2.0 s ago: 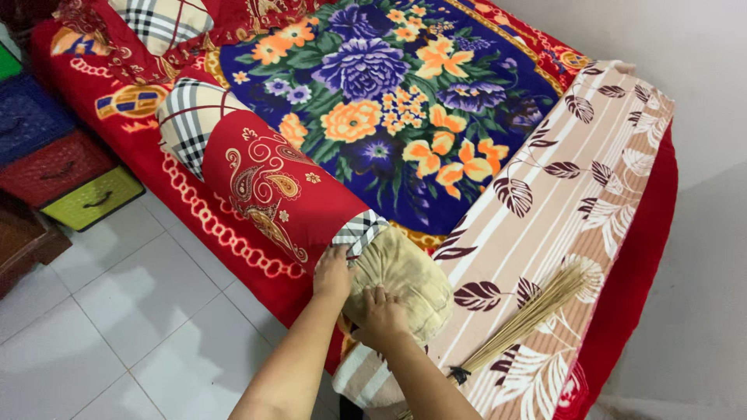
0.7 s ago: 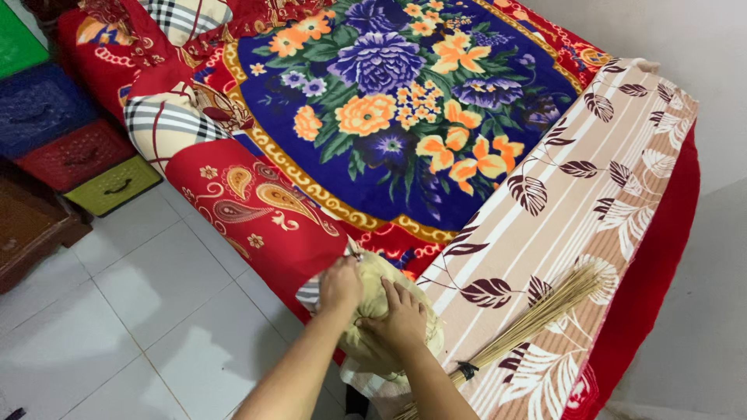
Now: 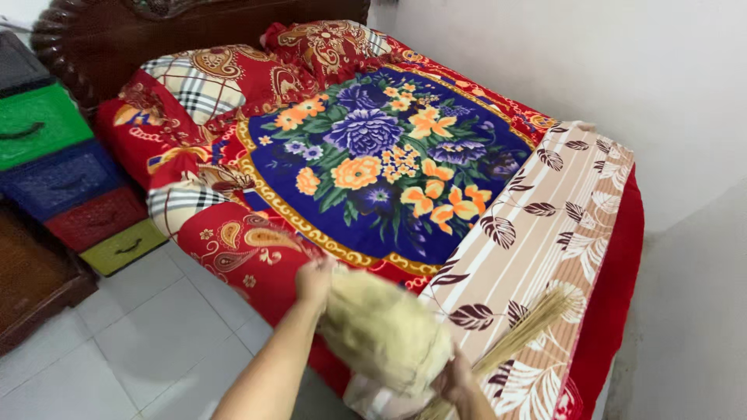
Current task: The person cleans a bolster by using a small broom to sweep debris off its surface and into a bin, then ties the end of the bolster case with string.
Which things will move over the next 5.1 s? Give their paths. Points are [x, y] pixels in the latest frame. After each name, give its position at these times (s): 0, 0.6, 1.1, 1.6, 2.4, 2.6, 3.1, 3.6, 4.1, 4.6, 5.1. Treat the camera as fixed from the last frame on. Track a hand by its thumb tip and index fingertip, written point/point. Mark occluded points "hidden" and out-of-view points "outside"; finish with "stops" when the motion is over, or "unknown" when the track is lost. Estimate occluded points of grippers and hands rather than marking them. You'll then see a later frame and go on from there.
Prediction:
beige bolster pillow: [379, 330] [341, 146] [332, 157] [316, 146] [255, 257] [255, 261] [268, 331] outside outside outside outside
red patterned bolster case: [243, 247] [319, 342] [246, 281] [203, 252] [123, 290] [123, 318] outside outside outside outside outside
left hand: [330, 256]/[335, 262] [271, 214]/[274, 199] [246, 171]/[245, 159] [207, 142]/[210, 124] [192, 208]/[209, 193] [209, 202]/[228, 199] [230, 260]/[261, 278] outside outside [271, 374]/[287, 369] outside
right hand: [450, 335]/[421, 346] [406, 220]/[384, 246] [316, 228]/[309, 235] [308, 188]/[296, 197] [273, 260]/[274, 259] [259, 289]/[266, 284] outside outside outside outside outside

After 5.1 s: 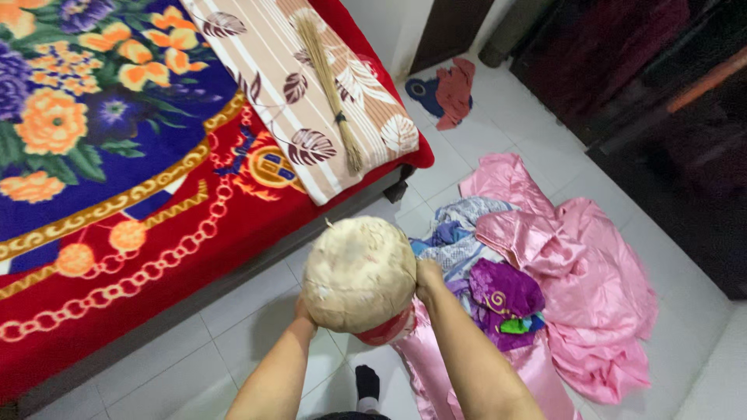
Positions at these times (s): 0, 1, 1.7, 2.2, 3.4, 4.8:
beige bolster pillow: [360, 274] [393, 258] [416, 226] [388, 239] [383, 302] [400, 215]
red patterned bolster case: [385, 330] [382, 320] [369, 288] [357, 298] [372, 244] [378, 285]
left hand: [316, 281]/[325, 286] [358, 270]/[353, 267] [350, 238]/[351, 242] [334, 245]/[337, 241] [358, 252]/[360, 250] [356, 216]/[352, 222]
right hand: [412, 257]/[405, 258] [433, 285]/[431, 293] [460, 254]/[447, 253] [436, 262]/[427, 263] [414, 260]/[413, 253] [432, 234]/[434, 236]

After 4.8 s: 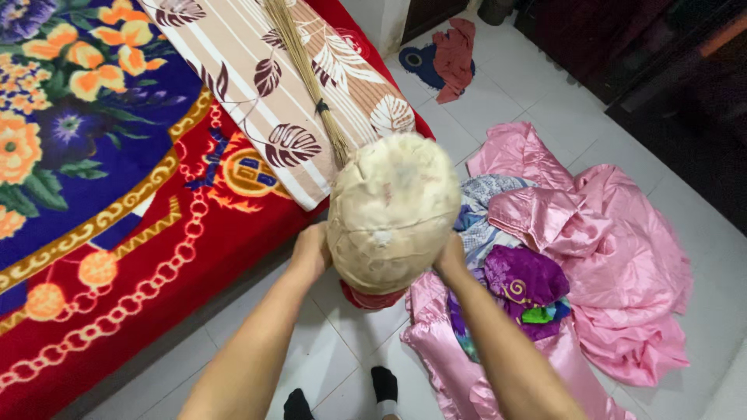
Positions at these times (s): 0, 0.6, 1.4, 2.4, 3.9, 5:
beige bolster pillow: [392, 213] [385, 235] [348, 259] [351, 229] [339, 269] [329, 221]
red patterned bolster case: [373, 296] [334, 294] hidden [362, 297] hidden [314, 287]
left hand: [340, 223]/[337, 228] [328, 233]/[334, 239] [291, 272]/[303, 276] [338, 298]/[336, 292] [288, 296]/[291, 293] [238, 237]/[248, 229]
right hand: [430, 230]/[433, 232] [438, 234]/[443, 236] [383, 297]/[389, 308] [383, 275]/[388, 293] [395, 258]/[401, 255] [376, 219]/[382, 224]

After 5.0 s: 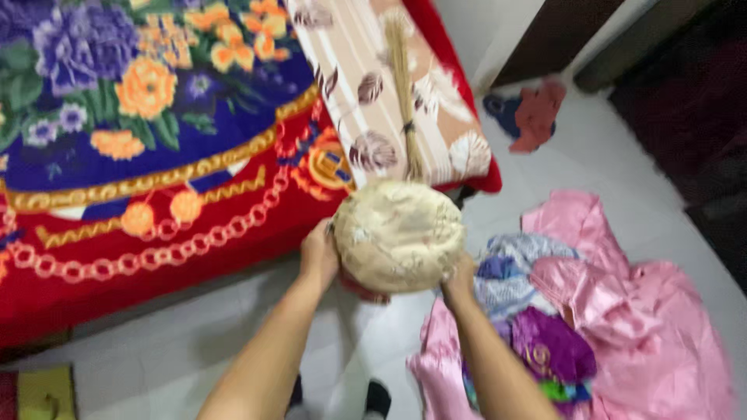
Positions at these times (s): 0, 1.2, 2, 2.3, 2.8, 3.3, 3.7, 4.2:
beige bolster pillow: [398, 236] [390, 225] [375, 213] [366, 204] [388, 199] hidden hidden hidden
red patterned bolster case: [368, 289] [378, 275] [365, 264] [359, 268] [363, 258] [367, 254] [375, 256] [384, 259]
left hand: [323, 224]/[331, 219] [328, 208]/[332, 208] [314, 219]/[308, 203] [317, 209]/[307, 198] [397, 217]/[392, 186] [408, 205]/[405, 201] [378, 205]/[379, 198] [389, 205]/[389, 196]
right hand: [438, 247]/[440, 254] [454, 231]/[457, 244] [439, 218]/[436, 223] [404, 227]/[406, 241] [435, 195]/[427, 208] [530, 118]/[515, 140] [429, 215]/[441, 211] [423, 162]/[430, 180]

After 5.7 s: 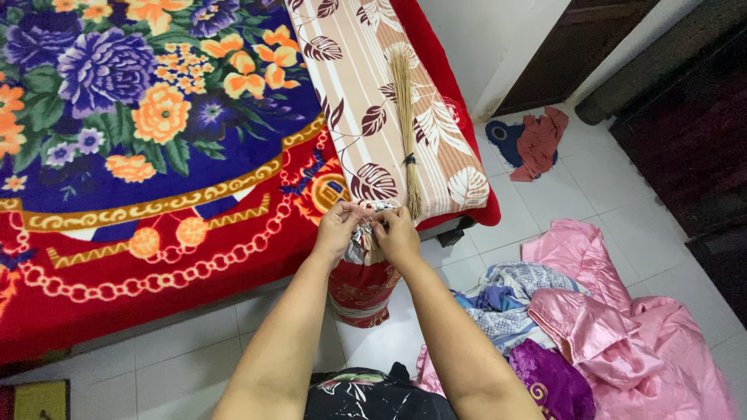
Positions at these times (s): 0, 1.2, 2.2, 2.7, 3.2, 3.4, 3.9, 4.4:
left hand: [361, 210]/[362, 212] [368, 223]/[365, 219] [370, 218]/[366, 220] [338, 220]/[333, 215] [300, 205]/[309, 207] [301, 210]/[308, 211] [342, 223]/[341, 222] [364, 220]/[363, 214]
right hand: [372, 224]/[377, 220] [377, 220]/[379, 218] [373, 224]/[377, 221] [414, 217]/[418, 229] [463, 196]/[453, 199] [465, 224]/[461, 227] [476, 188]/[469, 197] [354, 195]/[356, 196]

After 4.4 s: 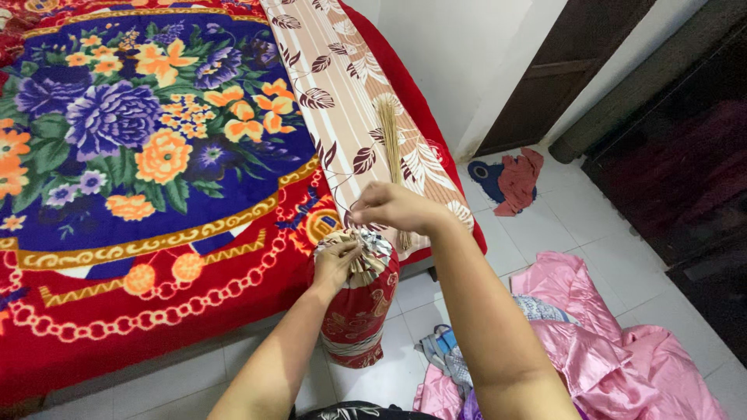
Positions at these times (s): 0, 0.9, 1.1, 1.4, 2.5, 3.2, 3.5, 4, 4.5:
red patterned bolster case: [357, 303] [354, 308] [355, 309] [353, 309] [351, 302] [354, 303] [364, 301] [420, 288] [419, 221]
left hand: [361, 249]/[360, 244] [352, 247]/[351, 247] [351, 249]/[349, 247] [351, 249]/[350, 251] [340, 257]/[335, 254] [346, 259]/[339, 251] [362, 286]/[354, 255] [429, 247]/[424, 231] [354, 186]/[348, 171]
right hand: [353, 221]/[354, 222] [358, 249]/[363, 246] [358, 247]/[362, 245] [361, 247]/[362, 244] [371, 251]/[375, 250] [382, 258]/[383, 253] [403, 274]/[406, 266] [457, 294]/[448, 313] [490, 251]/[490, 265]

